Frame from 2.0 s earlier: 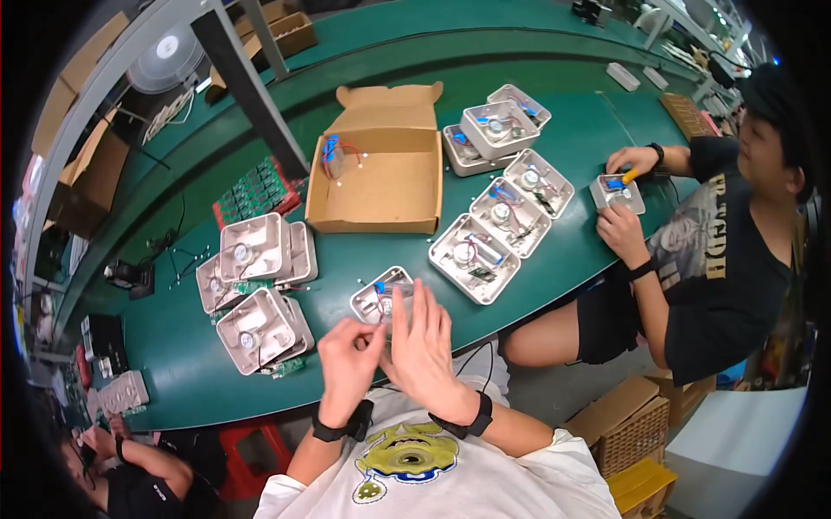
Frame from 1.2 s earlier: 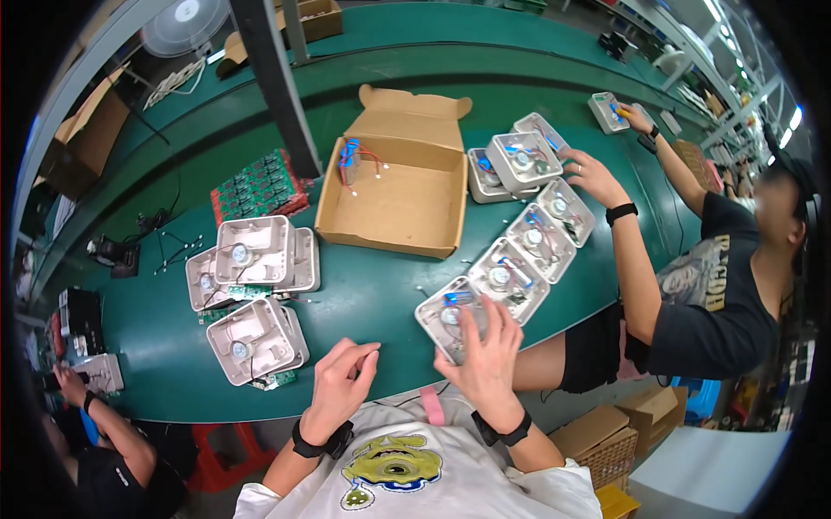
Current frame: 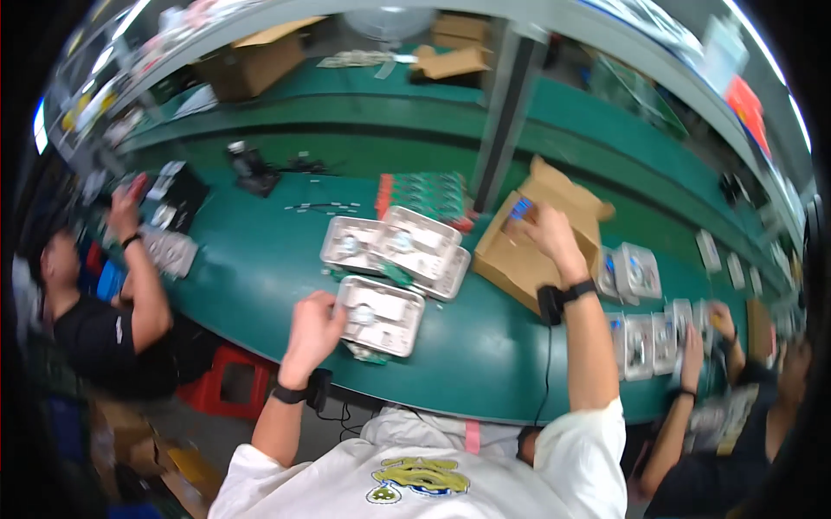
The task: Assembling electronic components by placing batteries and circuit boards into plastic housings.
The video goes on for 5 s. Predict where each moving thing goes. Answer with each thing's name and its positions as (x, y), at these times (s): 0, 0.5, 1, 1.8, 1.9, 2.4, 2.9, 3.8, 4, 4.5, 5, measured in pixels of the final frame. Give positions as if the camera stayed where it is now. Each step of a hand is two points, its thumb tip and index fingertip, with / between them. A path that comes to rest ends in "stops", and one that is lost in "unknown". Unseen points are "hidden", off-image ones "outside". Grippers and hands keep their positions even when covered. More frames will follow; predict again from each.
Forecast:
white plastic housing with speaker: (379, 315) (483, 377) (483, 382) (494, 390) (496, 389) (504, 387) (511, 382) (501, 379) stops
small green circuit board: (365, 352) hidden hidden (467, 381) (471, 375) (466, 366) (467, 357) (467, 367) (467, 368) (473, 370) (475, 370)
left hand: (344, 309)/(341, 308) (466, 336)/(462, 329) (487, 352)/(493, 348) (461, 379)/(479, 367) (463, 375)/(479, 364) (471, 367)/(477, 356) (472, 362)/(478, 347) (472, 367)/(477, 354) stops
right hand: (528, 224)/(538, 217) (547, 227)/(541, 219) (523, 378)/(511, 365) (524, 384)/(516, 380) (525, 382)/(519, 377) (535, 373)/(534, 364) (543, 362)/(535, 357) (506, 365)/(510, 362) (500, 367)/(505, 364) (495, 369)/(497, 367) (495, 368)/(497, 368)

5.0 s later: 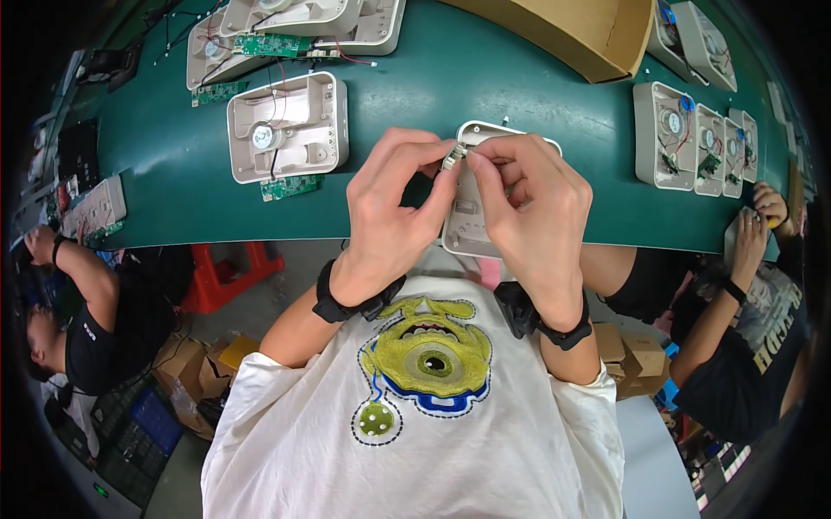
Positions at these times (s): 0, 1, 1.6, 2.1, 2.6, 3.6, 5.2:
blue battery with wire lead: hidden hidden outside (596, 10) (548, 238) hidden hidden
right hand: (481, 157)/(484, 157) (488, 151)/(486, 144) outside outside (633, 194)/(643, 165) (553, 184)/(548, 155) (482, 159)/(488, 154)

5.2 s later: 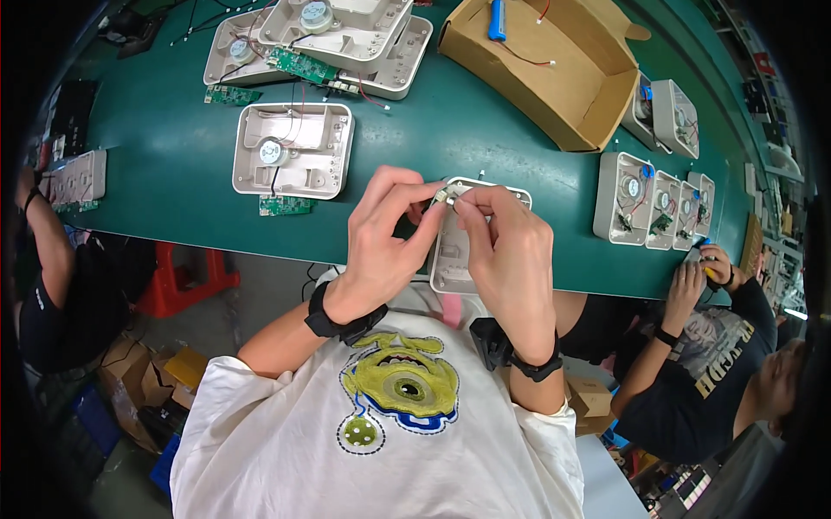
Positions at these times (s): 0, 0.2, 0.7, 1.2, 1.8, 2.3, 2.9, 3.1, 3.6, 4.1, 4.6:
white plastic housing with speaker: (460, 241) (460, 241) (460, 241) (460, 241) (460, 241) (473, 239) (457, 228) (459, 228) (454, 222) (456, 223) (448, 207)
small green circuit board: (444, 195) (449, 200) (450, 197) (457, 197) (460, 194) (451, 184) (446, 264) (449, 269) (457, 269) (467, 272) hidden
blue battery with wire lead: hidden hidden hidden hidden hidden (494, 235) (480, 237) (482, 242) (481, 233) (476, 206) (464, 188)
left hand: (436, 207)/(438, 184) (439, 211)/(442, 190) (441, 208)/(446, 188) (447, 207)/(454, 189) (453, 202)/(465, 184) (460, 193)/(464, 183) (431, 241)/(424, 244) (426, 254)/(423, 256) (423, 249)/(422, 245) (426, 266)/(426, 254) (369, 259)/(401, 231)
right hand: (465, 209)/(470, 205) (466, 208)/(472, 204) (468, 205)/(472, 207) (474, 203)/(472, 206) (487, 202)/(488, 193) (476, 296)/(509, 231) (443, 293)/(501, 226) (439, 289)/(505, 226) (485, 234)/(500, 210) (488, 235)/(502, 193) (430, 261)/(481, 208)

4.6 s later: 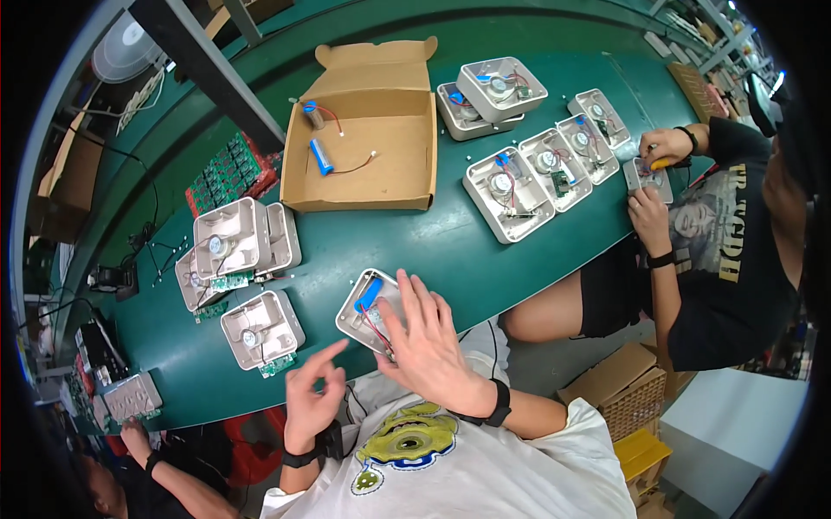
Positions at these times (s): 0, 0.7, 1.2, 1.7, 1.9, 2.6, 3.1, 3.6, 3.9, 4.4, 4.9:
white plastic housing with speaker: (374, 311) (464, 228) stops
white plastic housing with speaker: (262, 330) (271, 329) (358, 331) (362, 322) stops
small green circuit board: (277, 366) (277, 366) (327, 360) (328, 337) (322, 332) (324, 330) (323, 331) stops
blue battery with wire lead: (369, 295) (472, 202) (453, 203) stops
left hand: (344, 376)/(350, 347) (250, 356)/(242, 344) (320, 312)/(322, 297) (316, 321)/(316, 307) (330, 333)/(329, 318) (339, 333)/(330, 321) (339, 331)/(328, 319) (340, 333)/(327, 319) (339, 334)/(329, 319) (340, 336)/(329, 323) (333, 332)/(322, 318)
right hand: (389, 354)/(389, 299) (461, 254)/(484, 219) (376, 307)/(371, 279) (399, 285)/(401, 247) (399, 279)/(398, 243) (356, 313)/(352, 303) (353, 312)/(353, 307) (347, 322)/(347, 320) (346, 320)/(344, 320) (346, 321)/(341, 321) (356, 262)/(341, 244)

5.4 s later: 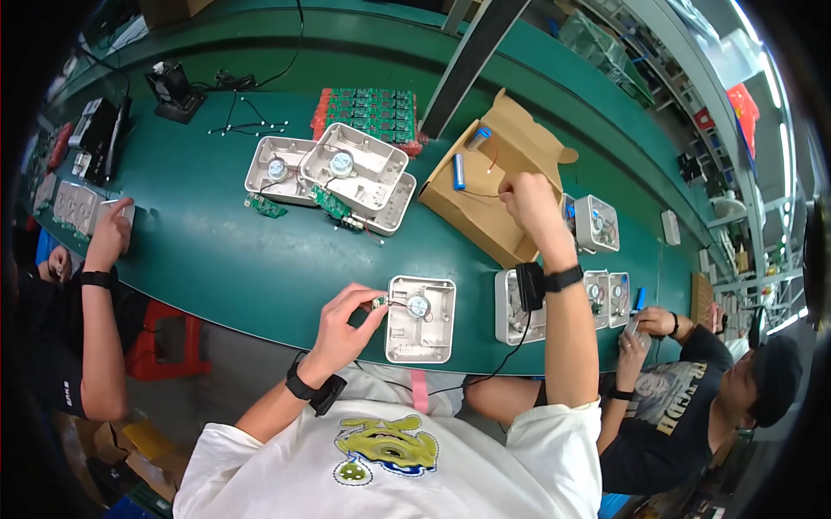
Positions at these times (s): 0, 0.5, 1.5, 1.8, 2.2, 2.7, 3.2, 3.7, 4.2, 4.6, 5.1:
white plastic housing with speaker: (421, 319) (421, 319) (421, 319) (421, 319) (421, 319) (421, 319) (421, 319) (421, 319) (428, 307) (417, 309) (444, 311)
small green circuit board: (379, 302) (386, 304) (396, 302) (401, 306) (403, 303) (405, 302) (389, 286) (391, 305) (415, 337) (433, 345) hidden
blue battery with wire lead: (458, 171) (508, 299) hidden hidden hidden hidden (434, 319) (440, 303) (437, 288) (436, 298) (464, 304)
left hand: (383, 310)/(382, 295) (387, 309)/(387, 296) (392, 307)/(391, 293) (391, 310)/(396, 294) (392, 310)/(394, 297) (395, 309)/(400, 298) (391, 297)/(398, 278) (400, 315)/(401, 301) (413, 327)/(397, 323) (423, 337)/(413, 337) (377, 327)/(385, 317)
right hand: (503, 196)/(502, 189) (574, 261)/(582, 244) (412, 309)/(409, 299) (412, 312)/(413, 301) (409, 311)/(412, 297) (412, 306)/(416, 293) (445, 320)/(445, 294) (442, 320)/(444, 303) (440, 333)/(461, 291) (414, 359)/(450, 305) (430, 346)/(466, 313)

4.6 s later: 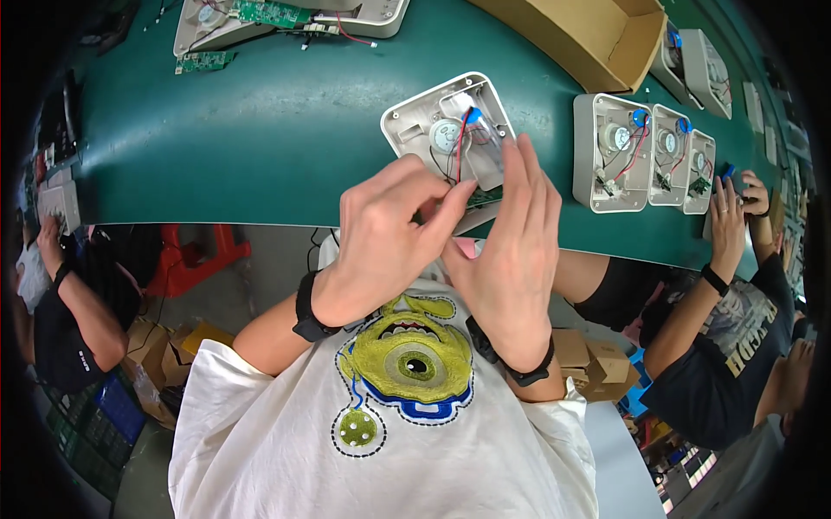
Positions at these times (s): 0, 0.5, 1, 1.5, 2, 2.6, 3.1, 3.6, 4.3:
white plastic housing with speaker: (451, 147) (495, 149) (575, 156) (620, 155) stops
white plastic housing with speaker: outside outside outside outside (452, 137) (464, 167) stops
small green circuit board: (480, 199) hidden hidden hidden hidden hidden (622, 190) stops
small green circuit board: (273, 13) (273, 13) (263, 13) (255, 12) (375, 131) (389, 142) (399, 139) (409, 145) (416, 148)
blue battery with wire lead: (482, 128) (528, 139) (599, 152) (635, 155) stops
left hand: (461, 192)/(445, 193) (381, 182)/(392, 164) (287, 23)/outside (352, 5)/outside (382, 221)/(402, 209) (388, 167)/(390, 128) (400, 156)/(402, 131) (403, 158)/(404, 134) (407, 163)/(416, 131)
right hand: (450, 224)/(505, 141) (474, 202)/(533, 155) (547, 186)/(595, 186) (632, 128)/(674, 101) (500, 53)/(484, 9) (505, 113)/(494, 105) (506, 154)/(498, 145) (429, 164)/(433, 162) (440, 152)/(447, 153)

